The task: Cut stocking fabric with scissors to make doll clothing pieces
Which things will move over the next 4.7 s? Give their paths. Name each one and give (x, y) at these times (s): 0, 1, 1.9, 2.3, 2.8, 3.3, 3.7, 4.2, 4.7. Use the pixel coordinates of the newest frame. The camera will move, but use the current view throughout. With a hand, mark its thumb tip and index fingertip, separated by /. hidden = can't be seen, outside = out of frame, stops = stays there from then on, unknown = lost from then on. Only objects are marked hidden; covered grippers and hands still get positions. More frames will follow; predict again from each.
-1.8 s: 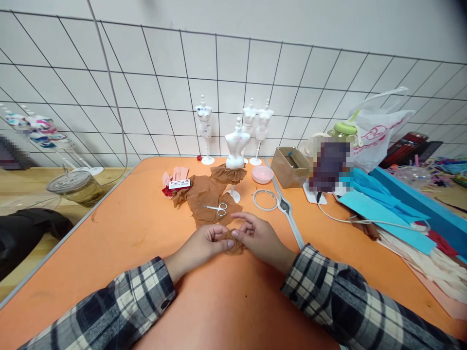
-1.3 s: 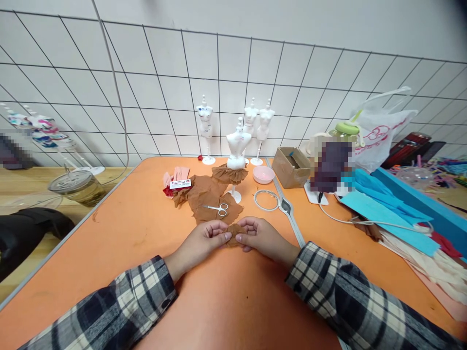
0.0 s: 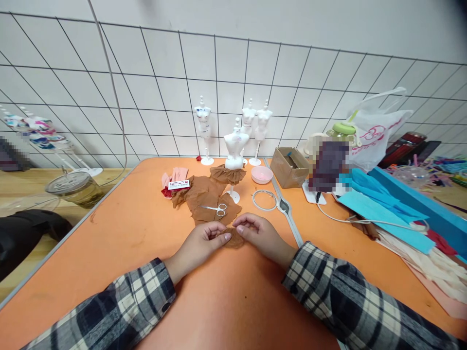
small gathered brown fabric piece: (233, 238) (231, 230) (237, 186) stops
left hand: (234, 236)/(230, 240) (229, 196)/(219, 187) (234, 195)/(235, 197) (236, 195)/(236, 200) stops
right hand: (236, 228)/(234, 228) (235, 227)/(234, 225) (243, 181)/(242, 179) (247, 180)/(247, 180) (247, 181)/(247, 181) (249, 181)/(250, 184) (248, 181)/(249, 184) (248, 180)/(250, 177) (249, 180)/(246, 160)

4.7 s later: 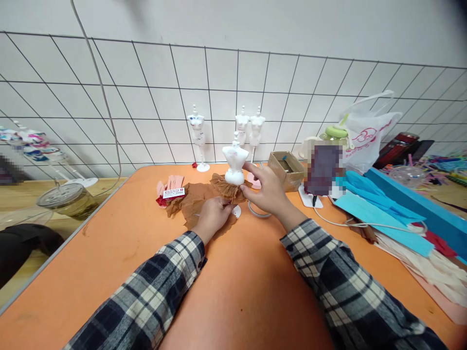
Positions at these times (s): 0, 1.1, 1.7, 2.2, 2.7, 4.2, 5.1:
white mini mannequin with brown skirt: (235, 168) (236, 170) (233, 169) (229, 168) (228, 167) (220, 170) (220, 170)
left hand: (233, 204)/(234, 208) (229, 207)/(232, 211) (230, 204)/(232, 209) (225, 203)/(226, 210) (224, 203)/(226, 209) (202, 221)/(208, 217) (198, 218)/(199, 220)
right hand: (243, 187)/(239, 168) (236, 193)/(245, 159) (246, 200)/(251, 181) (239, 213)/(223, 203) (234, 213)/(220, 204) (228, 246)/(223, 236) (221, 255)/(218, 237)

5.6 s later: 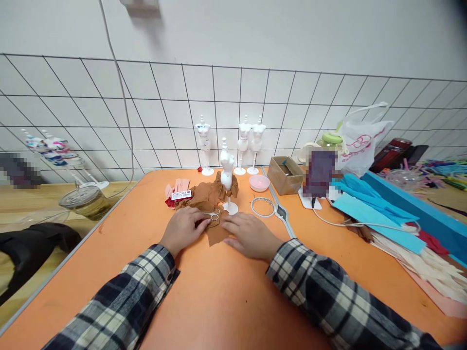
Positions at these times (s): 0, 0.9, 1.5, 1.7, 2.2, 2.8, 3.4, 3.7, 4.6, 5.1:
square brown fabric piece: (219, 231) hidden hidden hidden hidden hidden hidden hidden (238, 224) (238, 224)
thin white tape roll: (263, 206) (250, 214) (249, 232) stops
short white tape strip: hidden hidden (249, 211) (244, 240) (242, 246) (249, 238) (247, 241) (246, 236) (244, 220) (244, 220)
left hand: (210, 218)/(207, 221) (244, 258)/(250, 232) (240, 234)/(246, 224) (224, 225)/(234, 220) (243, 237)/(245, 244) (240, 244)/(240, 246) (242, 241)/(246, 243) (243, 241)/(243, 246) (244, 258)/(244, 219) (239, 255)/(245, 220)
right hand: (227, 238)/(226, 228) (266, 223)/(266, 225) (269, 216)/(266, 216) (263, 230)/(256, 234) (257, 238)/(256, 243) (254, 241)/(248, 223) (250, 238)/(250, 240) (249, 242)/(247, 245) (263, 222)/(263, 228) (264, 224)/(260, 219)

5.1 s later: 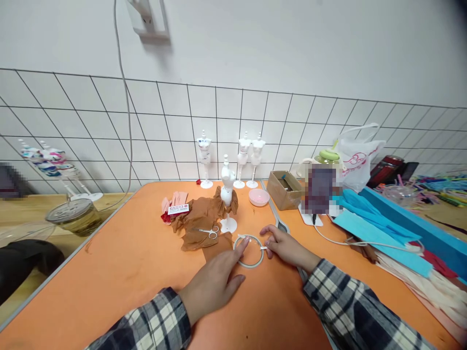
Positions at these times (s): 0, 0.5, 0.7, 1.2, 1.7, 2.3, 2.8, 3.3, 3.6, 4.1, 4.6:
thin white tape roll: (249, 251) (249, 250) (248, 251) (264, 229) stops
short white tape strip: (244, 237) (242, 234) (223, 220) (229, 232) (242, 251) (248, 242) (247, 251) (236, 250) (234, 246) (236, 254) (233, 252)
left hand: (239, 277)/(245, 239) (239, 269)/(241, 233) (225, 245)/(218, 217) (228, 244)/(226, 227) (239, 261)/(243, 246) (241, 259)/(245, 244) (244, 268)/(250, 264) (242, 261)/(245, 272) (238, 258)/(243, 269) (242, 263)/(248, 274) (241, 260)/(244, 272)
right hand: (265, 242)/(261, 236) (263, 238)/(264, 224) (256, 265)/(256, 255) (263, 243)/(262, 235) (250, 265)/(244, 253) (260, 240)/(259, 246) (255, 244)/(256, 247) (246, 255)/(242, 257) (244, 257)/(237, 258) (247, 257)/(242, 260) (246, 261)/(237, 260)

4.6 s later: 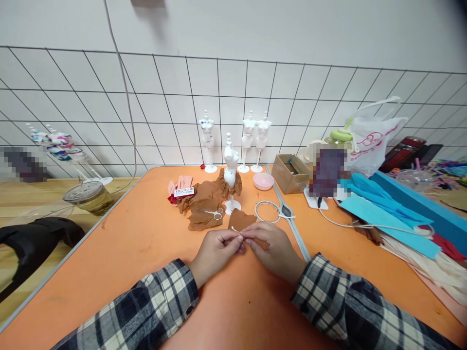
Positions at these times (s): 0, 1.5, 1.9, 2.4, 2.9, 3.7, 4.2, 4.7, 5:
short white tape strip: (236, 231) (240, 231) (240, 231) (241, 232) (242, 231) (242, 233) (240, 236) (243, 234) (246, 235)
left hand: (244, 238)/(246, 249) (246, 242)/(249, 250) (246, 242)/(249, 247) (244, 242)/(244, 249) (242, 242)/(246, 250) (244, 244)/(246, 254) (244, 246)/(247, 255) (247, 244)/(248, 253) (246, 248)/(249, 256)
right hand: (249, 239)/(240, 238) (248, 236)/(245, 240) (249, 236)/(245, 240) (246, 242)/(241, 244) (248, 239)/(241, 240) (248, 240)/(244, 242) (249, 243)/(248, 246) (249, 238)/(248, 242) (251, 233)/(252, 235)

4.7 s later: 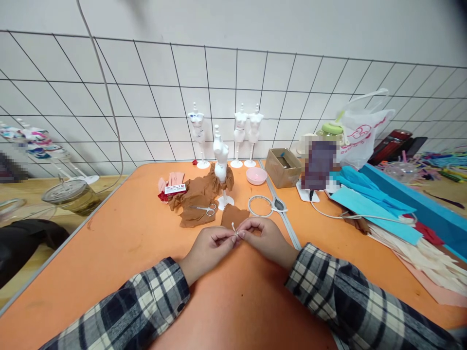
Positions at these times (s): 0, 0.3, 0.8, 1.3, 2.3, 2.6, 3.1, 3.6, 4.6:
short white tape strip: (234, 229) (237, 230) (242, 221) (243, 219) hidden hidden (250, 211) (231, 229) (234, 224)
left hand: (238, 239)/(239, 247) (237, 243)/(241, 251) (231, 233)/(233, 241) (224, 228)/(227, 232) (229, 228)/(231, 234) (228, 229)/(230, 235) (224, 230)/(225, 232) (225, 233)/(226, 238) (234, 229)/(234, 222)
right hand: (240, 233)/(239, 237) (243, 228)/(243, 230) (252, 218)/(252, 220) (253, 216)/(255, 219) (295, 166)/(294, 163) (294, 166)/(293, 163) (252, 215)/(247, 202) (241, 230)/(234, 228) (244, 225)/(241, 227)

